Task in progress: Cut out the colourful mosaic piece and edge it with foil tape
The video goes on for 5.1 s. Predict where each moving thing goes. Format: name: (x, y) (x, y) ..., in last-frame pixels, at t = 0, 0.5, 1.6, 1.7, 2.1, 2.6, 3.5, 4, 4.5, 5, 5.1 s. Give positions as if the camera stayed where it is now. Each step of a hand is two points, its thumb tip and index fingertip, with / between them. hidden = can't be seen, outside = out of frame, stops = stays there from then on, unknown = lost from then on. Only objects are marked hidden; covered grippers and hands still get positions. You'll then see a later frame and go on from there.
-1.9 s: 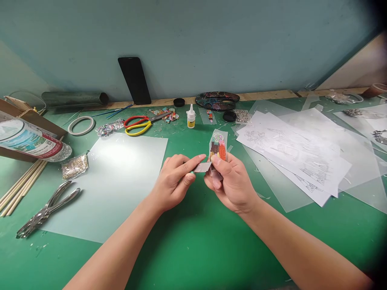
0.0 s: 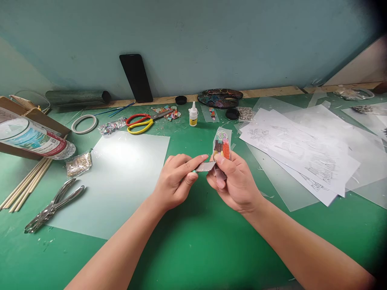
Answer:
colourful mosaic piece on clear plastic: (221, 154) (221, 154) (219, 157) (218, 157) (217, 157) (218, 158) (219, 159) (209, 166) (203, 169) (204, 166) (205, 166)
mint green and black utility knife: (194, 170) (195, 169) (193, 170) (193, 170) (194, 171) (195, 171) (182, 169) (181, 172) (177, 174) stops
left hand: (198, 174)/(206, 157) (198, 174)/(206, 157) (191, 173)/(202, 169) (191, 173)/(202, 169) (192, 173)/(203, 170) (194, 173)/(201, 173) (199, 170)/(197, 165) (200, 176)/(196, 180) (200, 183)/(192, 184) (195, 178)/(193, 182) (195, 176)/(193, 182)
right hand: (214, 153)/(219, 166) (214, 153)/(218, 166) (211, 159)/(214, 171) (210, 159)/(214, 171) (209, 161)/(216, 173) (210, 160)/(218, 173) (211, 159)/(214, 171) (202, 167)/(208, 175) (194, 171)/(203, 180) (196, 167)/(202, 176) (197, 166)/(202, 175)

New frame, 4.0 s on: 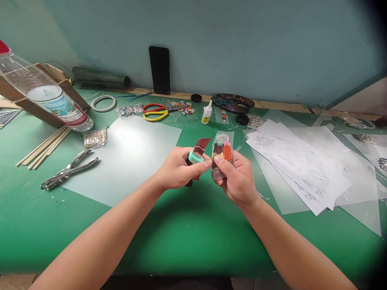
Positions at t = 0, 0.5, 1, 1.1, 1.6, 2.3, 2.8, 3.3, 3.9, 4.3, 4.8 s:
colourful mosaic piece on clear plastic: (221, 156) (215, 158) (216, 156) (217, 156) (220, 155) (227, 147) stops
mint green and black utility knife: (195, 158) (191, 158) (192, 161) (192, 160) (192, 161) (188, 149) (205, 158) stops
left hand: (213, 163)/(206, 168) (213, 167)/(203, 169) (207, 165)/(203, 168) (207, 163)/(204, 168) (207, 162)/(204, 165) (202, 148)/(199, 149) (210, 161)/(214, 148) stops
right hand: (215, 155)/(218, 164) (208, 158)/(213, 168) (210, 155)/(211, 165) (211, 155)/(212, 165) (214, 155)/(213, 166) (222, 145)/(222, 157) (222, 149)/(221, 158) stops

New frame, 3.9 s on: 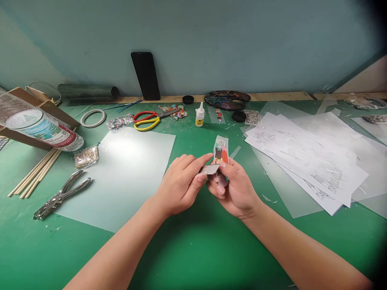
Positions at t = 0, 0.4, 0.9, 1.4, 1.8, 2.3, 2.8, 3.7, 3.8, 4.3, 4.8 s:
colourful mosaic piece on clear plastic: (221, 159) (221, 159) (221, 159) (221, 161) (219, 163) (222, 174) (224, 178) (221, 183) (220, 184) (211, 200) (219, 180)
mint green and black utility knife: (200, 172) (200, 171) (200, 171) (199, 170) (197, 169) (197, 174) (200, 178) (200, 177) (199, 177) (190, 164) (195, 174)
left hand: (206, 175)/(211, 157) (205, 175)/(210, 157) (206, 175)/(210, 156) (205, 173)/(210, 155) (205, 174)/(211, 155) (203, 181)/(216, 159) (207, 187)/(220, 163) (205, 185)/(218, 161) (204, 184)/(218, 161) (192, 167)/(205, 146) (200, 181)/(214, 159)
right hand: (216, 158)/(216, 170) (215, 160)/(217, 171) (214, 161)/(216, 171) (214, 162)/(216, 173) (212, 164)/(213, 174) (216, 163)/(209, 166) (215, 167)/(215, 178) (212, 171)/(207, 179) (211, 172)/(207, 179) (200, 188)/(206, 199) (214, 166)/(211, 171)

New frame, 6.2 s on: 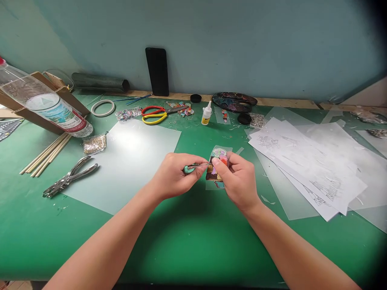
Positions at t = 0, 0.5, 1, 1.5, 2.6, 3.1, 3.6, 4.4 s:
colourful mosaic piece on clear plastic: (218, 168) (217, 168) (216, 169) (220, 168) (222, 174) (222, 178) stops
mint green and black utility knife: (189, 169) (189, 170) (189, 170) (192, 167) (196, 172) (195, 174) (195, 175) (198, 173)
left hand: (204, 166)/(206, 170) (204, 167)/(205, 173) (204, 168)/(205, 174) (200, 170)/(207, 162) (195, 176)/(204, 176) (194, 179)/(197, 180) (193, 179)/(198, 181) (198, 176)/(202, 176)

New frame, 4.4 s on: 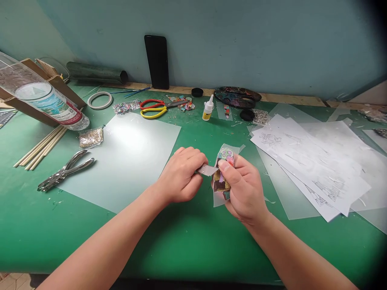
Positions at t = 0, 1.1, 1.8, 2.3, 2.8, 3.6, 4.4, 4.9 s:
colourful mosaic piece on clear plastic: (224, 176) (221, 178) (219, 182) (217, 173) (213, 172) (204, 146) (193, 145) (186, 146)
mint green and black utility knife: (197, 170) (198, 166) (196, 166) (179, 151) (185, 158) (194, 166) (213, 169) (218, 158)
left hand: (197, 173)/(202, 174) (197, 170)/(200, 171) (196, 171)/(200, 171) (188, 153)/(192, 153) (208, 162)/(202, 170) (192, 140)/(200, 142) (196, 141)/(196, 152) (199, 140)/(197, 153)
right hand: (219, 160)/(222, 174) (217, 163)/(219, 175) (212, 165)/(216, 177) (212, 160)/(213, 172) (211, 160)/(212, 172) (205, 174)/(206, 139) (200, 160)/(202, 163) (218, 155)/(206, 152)

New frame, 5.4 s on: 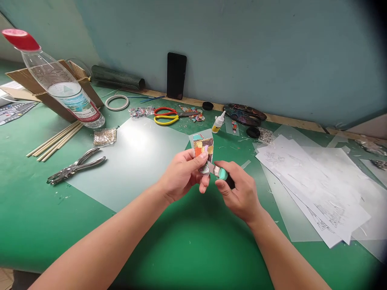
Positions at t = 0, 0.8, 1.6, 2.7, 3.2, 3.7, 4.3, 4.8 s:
colourful mosaic piece on clear plastic: (203, 151) (204, 152) (203, 152) (212, 162) (212, 160) (209, 158) stops
mint green and black utility knife: (223, 175) (223, 176) (241, 173) (242, 177) (235, 176) (226, 178) stops
left hand: (214, 152)/(207, 162) (215, 155)/(207, 162) (215, 156)/(205, 165) (225, 167)/(216, 173) (225, 167)/(217, 171) (222, 166)/(217, 169) (223, 167)/(214, 169) (224, 167)/(213, 170)
right hand: (215, 179)/(212, 166) (214, 180)/(212, 170) (232, 176)/(229, 165) (224, 170)/(221, 173) (223, 175)/(220, 171) (220, 180)/(212, 170) (219, 180)/(212, 172) (220, 179)/(218, 177)

